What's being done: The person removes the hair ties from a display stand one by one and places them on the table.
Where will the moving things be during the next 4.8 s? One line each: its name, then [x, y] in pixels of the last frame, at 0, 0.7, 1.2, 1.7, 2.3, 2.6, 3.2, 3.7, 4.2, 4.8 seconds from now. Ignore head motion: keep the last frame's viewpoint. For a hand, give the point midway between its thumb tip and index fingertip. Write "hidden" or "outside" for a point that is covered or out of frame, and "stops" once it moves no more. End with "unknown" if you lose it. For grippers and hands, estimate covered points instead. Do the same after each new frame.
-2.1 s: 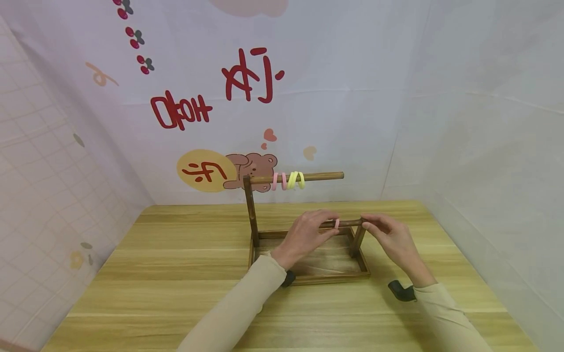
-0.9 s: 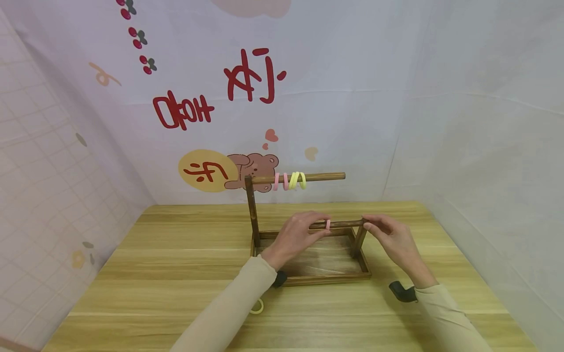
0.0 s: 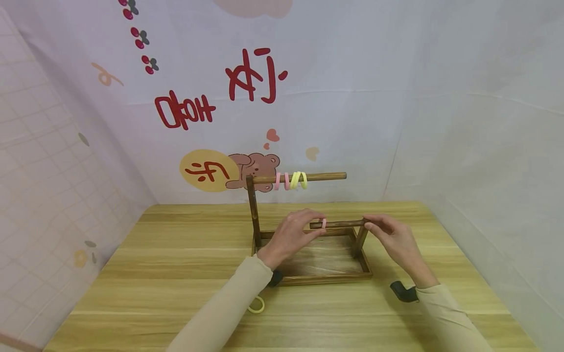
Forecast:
pink hair tie: [323, 224] [320, 225] [314, 226] [309, 226] [304, 229] [303, 231] [295, 241] [290, 251] [285, 261] [281, 279]
left hand: [327, 226] [323, 227] [318, 228] [314, 229] [309, 231] [307, 235] [301, 245] [295, 254] [289, 266] [285, 283]

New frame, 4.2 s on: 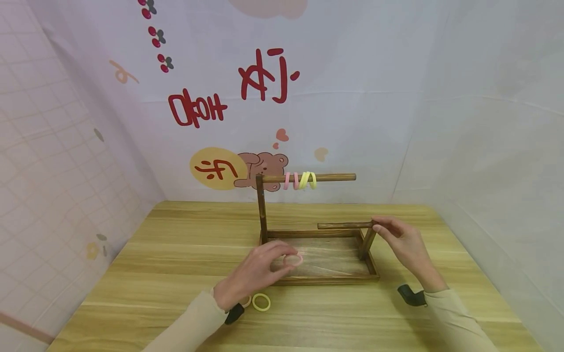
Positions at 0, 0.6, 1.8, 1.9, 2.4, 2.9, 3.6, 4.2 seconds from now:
pink hair tie: [293, 260] [289, 277] [281, 303] stops
left hand: [297, 265] [292, 282] [285, 307] [286, 307] [286, 311] [287, 308] [288, 285] [279, 240]

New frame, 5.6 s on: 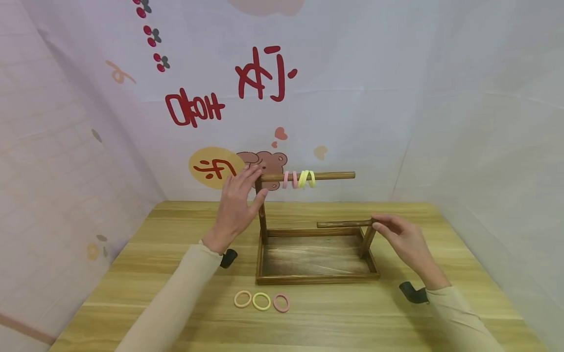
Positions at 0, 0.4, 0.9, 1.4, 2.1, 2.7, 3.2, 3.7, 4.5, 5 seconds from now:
yellow hair tie: [312, 179] [312, 179] [312, 179] [312, 179] [313, 179] [313, 180] [314, 178] [316, 176] [320, 177] [323, 176]
right hand: [376, 222] [369, 210] [337, 190] [319, 183] [312, 181] [310, 181] [312, 181] [314, 179] [319, 179] [323, 179]

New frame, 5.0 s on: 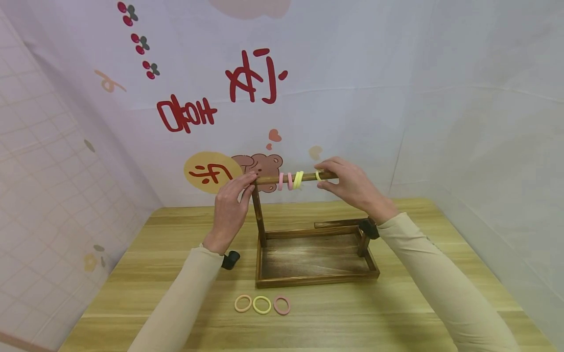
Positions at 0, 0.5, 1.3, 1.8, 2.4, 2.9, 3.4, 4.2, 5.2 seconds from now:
yellow hair tie: [318, 176] [322, 176] [327, 175] [330, 175] [333, 174] [338, 173] [341, 172] [352, 172] [342, 210]
right hand: [318, 179] [321, 179] [326, 178] [330, 177] [333, 175] [337, 175] [341, 174] [349, 174] [339, 213]

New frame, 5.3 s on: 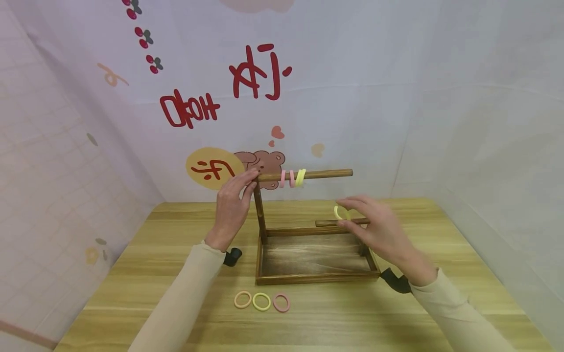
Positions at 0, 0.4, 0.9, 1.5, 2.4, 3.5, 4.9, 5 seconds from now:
yellow hair tie: [342, 213] [332, 231] [324, 244] [315, 259] [301, 281] [298, 295] [299, 301] [298, 302]
right hand: [339, 216] [330, 234] [321, 249] [311, 264] [297, 288] [293, 300] [296, 305] [297, 298]

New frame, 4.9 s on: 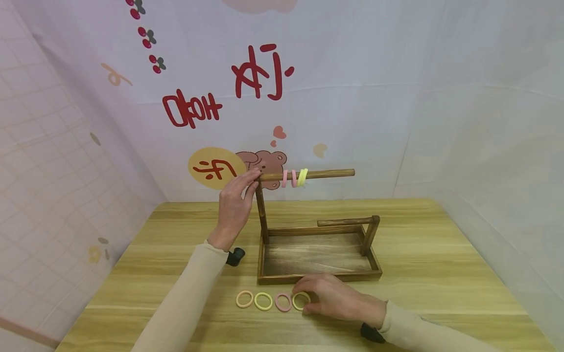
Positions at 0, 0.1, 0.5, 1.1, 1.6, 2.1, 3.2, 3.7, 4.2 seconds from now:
right hand: [298, 305] [299, 298] [311, 238] [312, 183] [303, 178] [303, 177] [306, 178] [308, 176] [313, 176]

